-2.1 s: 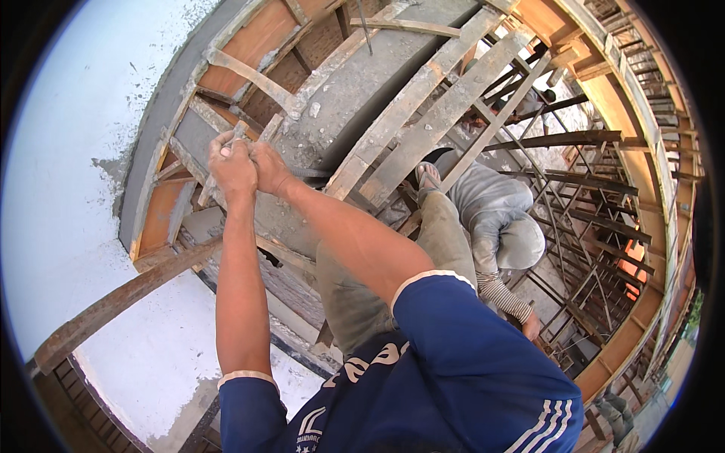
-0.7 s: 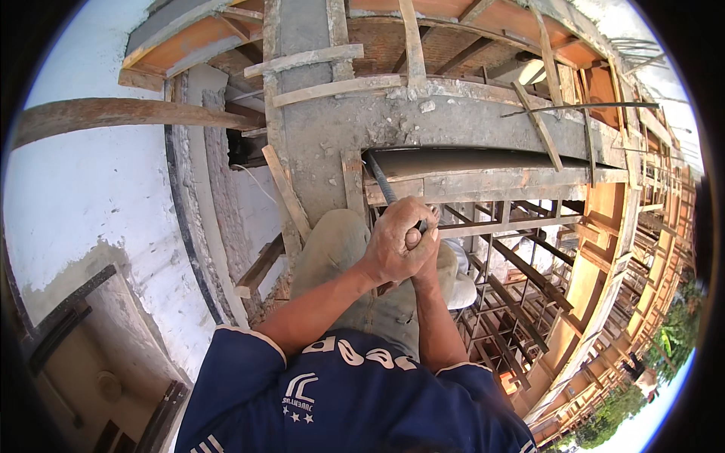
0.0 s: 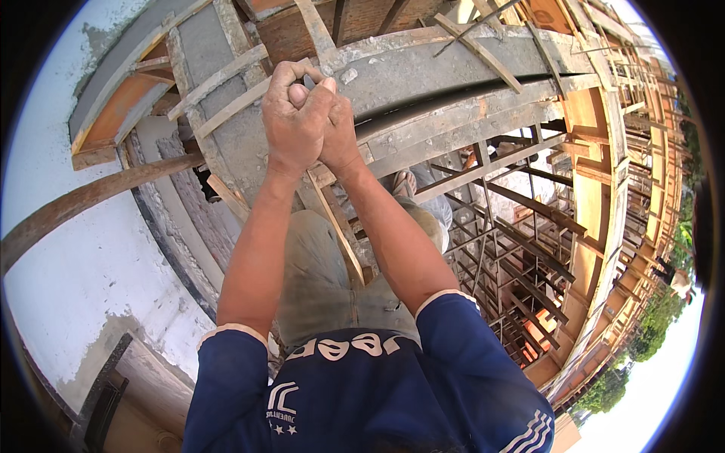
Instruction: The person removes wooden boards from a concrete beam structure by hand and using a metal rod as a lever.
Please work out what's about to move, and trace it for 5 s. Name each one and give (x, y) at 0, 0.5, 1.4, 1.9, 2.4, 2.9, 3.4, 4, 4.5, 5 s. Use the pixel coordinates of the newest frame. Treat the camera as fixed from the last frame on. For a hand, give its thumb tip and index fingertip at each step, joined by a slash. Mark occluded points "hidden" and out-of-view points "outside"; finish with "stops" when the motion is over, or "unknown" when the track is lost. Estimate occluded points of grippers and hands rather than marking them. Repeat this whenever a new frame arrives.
metal pry rod: (310, 85) (333, 165) (333, 176) (330, 173) (336, 174) (339, 169) (346, 156) (396, 346) (368, 276) (363, 250)
wooden formwork side panel: (462, 112) (485, 150) (508, 182) (503, 180) (503, 185) (503, 175) (493, 135) (467, 189) stops
left hand: (326, 87)/(319, 84) (288, 129)/(288, 124) (279, 129)/(276, 123) (278, 124)/(276, 120) (281, 123)/(276, 119) (278, 132)/(280, 120) (276, 127)/(277, 176) unknown
right hand: (289, 99)/(291, 111) (258, 144)/(260, 142) (255, 148)/(255, 129) (254, 143)/(255, 128) (256, 144)/(257, 129) (256, 162)/(262, 142) (267, 166)/(273, 160) (260, 376)/(273, 363) (364, 251)/(358, 250) (361, 235)/(362, 235)

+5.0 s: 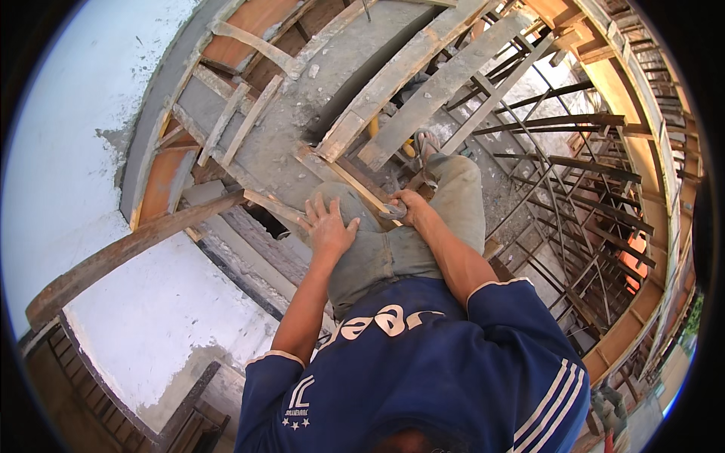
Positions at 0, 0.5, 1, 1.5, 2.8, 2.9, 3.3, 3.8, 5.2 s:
metal pry rod: (399, 207) (406, 199) (397, 198) (396, 198) (396, 189) (392, 189) (394, 188) (395, 188) hidden
left hand: (358, 222)/(337, 198) (352, 202)/(320, 187) stops
right hand: (391, 194)/(392, 195) (393, 194)/(396, 195) (390, 195)/(393, 194) (388, 198)/(389, 196) (388, 192)/(391, 194) (387, 191)/(390, 194) (388, 191)/(390, 194) (387, 188)/(390, 192) (462, 172)/(479, 156)

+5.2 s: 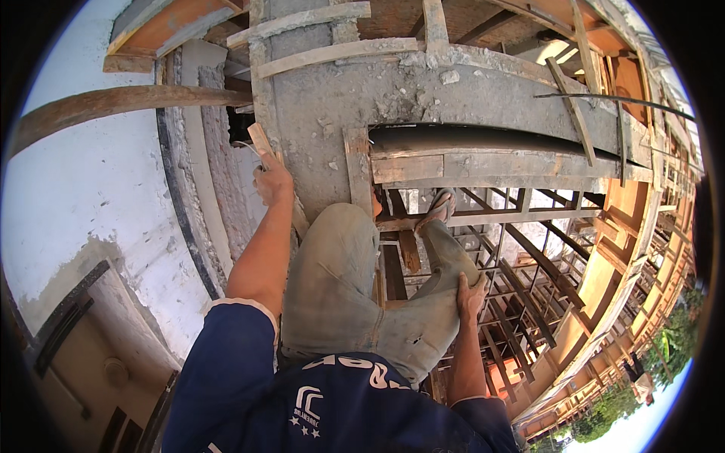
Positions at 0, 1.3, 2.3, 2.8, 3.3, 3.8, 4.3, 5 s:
right hand: (461, 276)/(482, 272) (452, 265)/(470, 265) stops

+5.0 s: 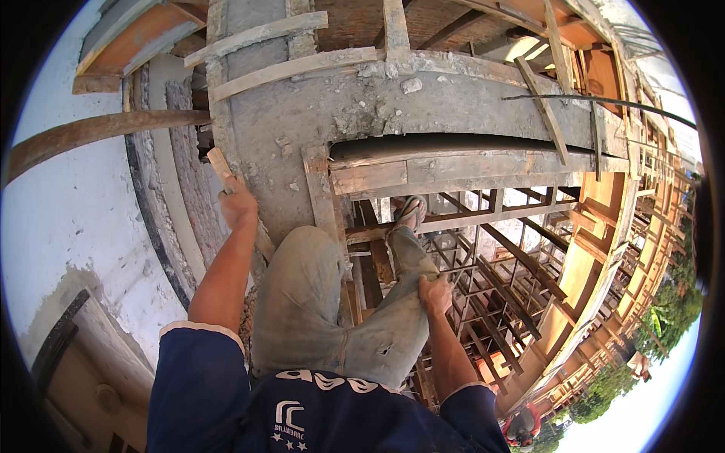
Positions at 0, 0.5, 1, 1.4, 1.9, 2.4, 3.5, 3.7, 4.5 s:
right hand: (423, 277)/(442, 276) (423, 278)/(441, 277) (416, 287)/(434, 284) (412, 288)/(429, 286) (413, 288)/(430, 283) (416, 280)/(433, 276) (413, 275)/(431, 270) stops

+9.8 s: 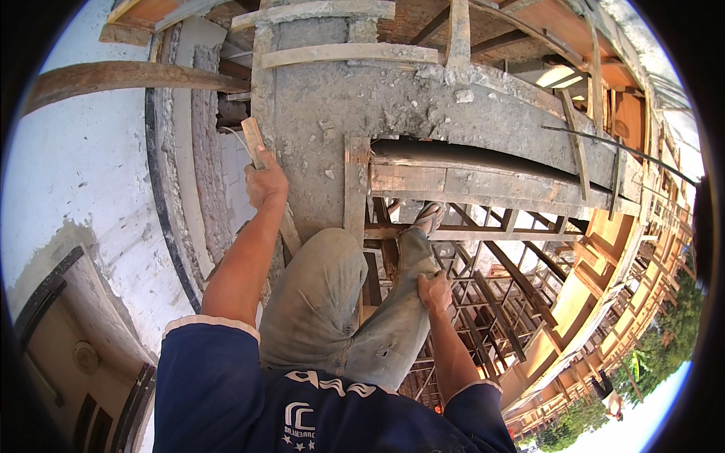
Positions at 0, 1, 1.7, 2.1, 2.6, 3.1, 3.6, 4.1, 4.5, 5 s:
long grey wooden plank: (489, 202) (489, 202) (489, 202) (489, 202) (489, 202) (489, 202) (489, 202) (473, 189) (462, 206) (486, 225)
wooden formwork side panel: (503, 185) (504, 191) (510, 194) (509, 184) (508, 190) (504, 187) (478, 195) stops
left hand: (261, 146)/(254, 169) (259, 148)/(252, 172) (256, 154)/(246, 175) (256, 150)/(247, 173) (256, 160)/(245, 181) (256, 156)/(245, 179) (257, 139)/(248, 166) (243, 140)/(241, 144) (244, 138)/(239, 142) (252, 135)/(246, 147)
right hand: (422, 276)/(440, 274) (450, 187)/(427, 165) (451, 197)/(423, 175) (431, 178)/(416, 159) (433, 191)/(416, 170) (433, 190)/(415, 168) (419, 186)/(406, 178) (386, 192)/(384, 195) (394, 214)/(389, 214) (426, 198)/(397, 167)

